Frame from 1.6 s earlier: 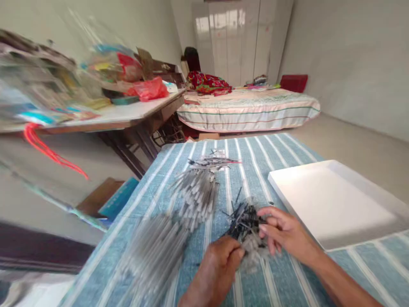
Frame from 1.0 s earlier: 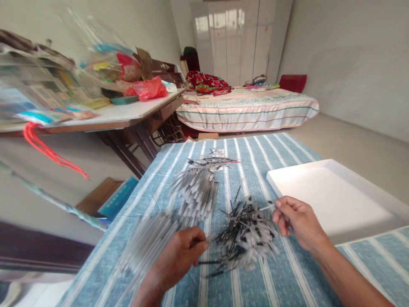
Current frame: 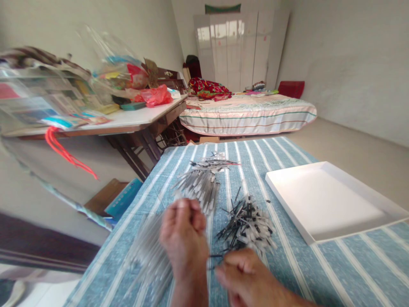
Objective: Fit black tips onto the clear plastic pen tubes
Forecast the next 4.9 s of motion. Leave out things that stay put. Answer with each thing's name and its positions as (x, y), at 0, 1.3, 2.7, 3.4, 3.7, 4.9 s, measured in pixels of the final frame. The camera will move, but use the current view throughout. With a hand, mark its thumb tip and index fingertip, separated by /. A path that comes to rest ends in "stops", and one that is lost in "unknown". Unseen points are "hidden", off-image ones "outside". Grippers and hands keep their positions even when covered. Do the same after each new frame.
clear plastic pen tube: hidden hidden (244, 235) (245, 234) (245, 236) (216, 221)
left hand: (179, 197)/(179, 204) (226, 184)/(224, 182) (239, 240)/(240, 253) (239, 240)/(238, 254) (239, 241)/(238, 256) (220, 215)/(221, 217)
right hand: (211, 278)/(230, 303) (263, 206)/(261, 212) (250, 227)/(254, 235) (250, 230)/(253, 235) (251, 229)/(256, 237) (251, 219)/(249, 223)

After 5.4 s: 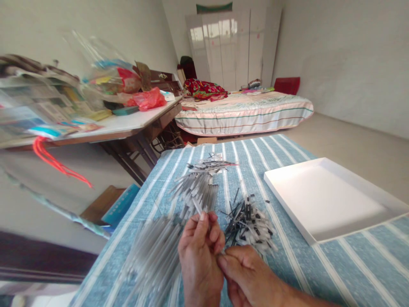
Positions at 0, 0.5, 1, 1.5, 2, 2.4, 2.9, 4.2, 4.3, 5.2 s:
clear plastic pen tube: (204, 222) (159, 240) hidden hidden hidden hidden hidden hidden hidden hidden
clear plastic pen tube: hidden hidden hidden hidden (247, 237) (247, 238) (246, 238) (247, 240) (247, 240) (204, 231)
left hand: (201, 210)/(201, 217) (166, 242)/(163, 249) (206, 208)/(205, 212) (218, 195)/(216, 194) (241, 248)/(246, 248) (240, 246)/(245, 255) (239, 245)/(243, 256) (242, 246)/(245, 259) (240, 246)/(244, 259) (208, 234)/(208, 240)
right hand: (217, 262)/(229, 298) (250, 221)/(248, 217) (260, 214)/(257, 216) (261, 213)/(258, 215) (254, 221)/(266, 238) (252, 231)/(255, 236) (252, 232)/(257, 239) (251, 231)/(259, 240) (253, 230)/(258, 235) (265, 202)/(269, 214)

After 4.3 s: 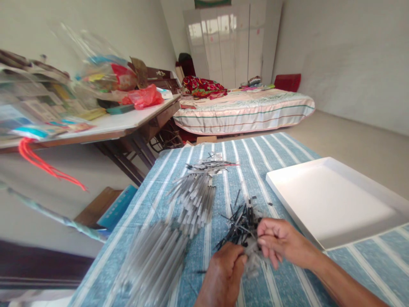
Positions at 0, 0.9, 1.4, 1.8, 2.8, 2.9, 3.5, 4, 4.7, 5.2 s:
clear plastic pen tube: (250, 248) (203, 238) (226, 240) (109, 216) hidden hidden hidden hidden hidden hidden
clear plastic pen tube: hidden hidden hidden hidden hidden hidden (244, 228) (247, 241) (248, 246) (247, 246)
left hand: (243, 255)/(247, 269) (207, 242)/(207, 249) (232, 234)/(230, 236) (134, 225)/(135, 230) (215, 199)/(211, 199) (215, 200)/(211, 199) (232, 235)/(237, 239) (240, 251)/(244, 257) (241, 254)/(243, 263) (240, 255)/(243, 264)
right hand: (257, 238)/(262, 242) (269, 206)/(273, 219) (230, 277)/(238, 296) (236, 294)/(236, 303) (265, 215)/(263, 220) (265, 215)/(262, 220) (259, 219)/(266, 235) (252, 232)/(264, 250) (254, 241)/(259, 250) (253, 242)/(260, 251)

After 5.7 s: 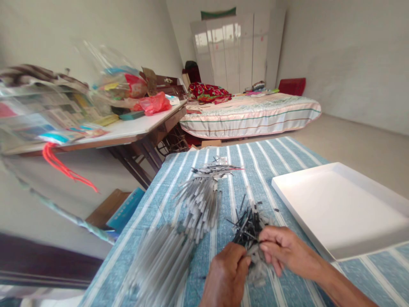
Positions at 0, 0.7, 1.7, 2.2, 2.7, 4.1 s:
clear plastic pen tube: (252, 250) (253, 250) (213, 247) (235, 241) (135, 213) hidden
left hand: (245, 257)/(248, 269) (247, 257)/(249, 268) (215, 252)/(216, 257) (235, 231)/(234, 228) (145, 222)/(143, 221) (226, 203)/(222, 202)
right hand: (259, 246)/(263, 252) (257, 250)/(261, 250) (275, 211)/(280, 226) (238, 279)/(250, 295) outside (276, 221)/(273, 222)

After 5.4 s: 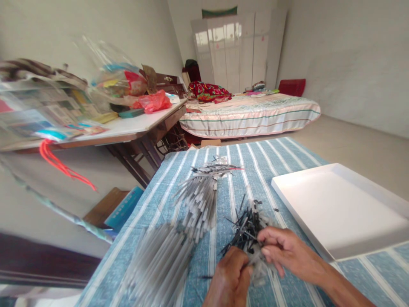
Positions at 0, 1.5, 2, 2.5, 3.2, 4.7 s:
clear plastic pen tube: (254, 257) (250, 254) (240, 254) (221, 239) (149, 204) hidden
pile of black pen tips and parts: (249, 236) (249, 236) (249, 236) (249, 236) (249, 236) (259, 251)
left hand: (247, 267)/(249, 276) (247, 263)/(251, 274) (237, 263)/(238, 270) (222, 228)/(219, 226) (175, 205)/(172, 211) (252, 241)/(258, 234)
right hand: (261, 248)/(266, 254) (263, 236)/(258, 230) (273, 219)/(276, 233) (263, 233)/(260, 233) (245, 291)/outside (264, 270)/(253, 244)

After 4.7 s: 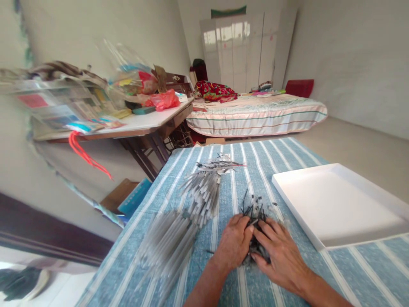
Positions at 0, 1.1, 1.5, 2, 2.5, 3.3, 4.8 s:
clear plastic pen tube: hidden hidden hidden (237, 221) (232, 228) (234, 226) (235, 226)
pile of black pen tips and parts: (255, 235) (253, 246) stops
left hand: (250, 227)/(255, 222) (212, 202)/(214, 203) (218, 200)/(216, 199) (229, 231)/(227, 239) (222, 233)/(222, 245) (225, 231)/(224, 245) (226, 231)/(225, 245)
right hand: (259, 252)/(250, 231) (247, 210)/(243, 210) (249, 207)/(245, 210) (249, 202)/(260, 218) (245, 215)/(251, 221) (248, 211)/(251, 220) (249, 217)/(251, 219)

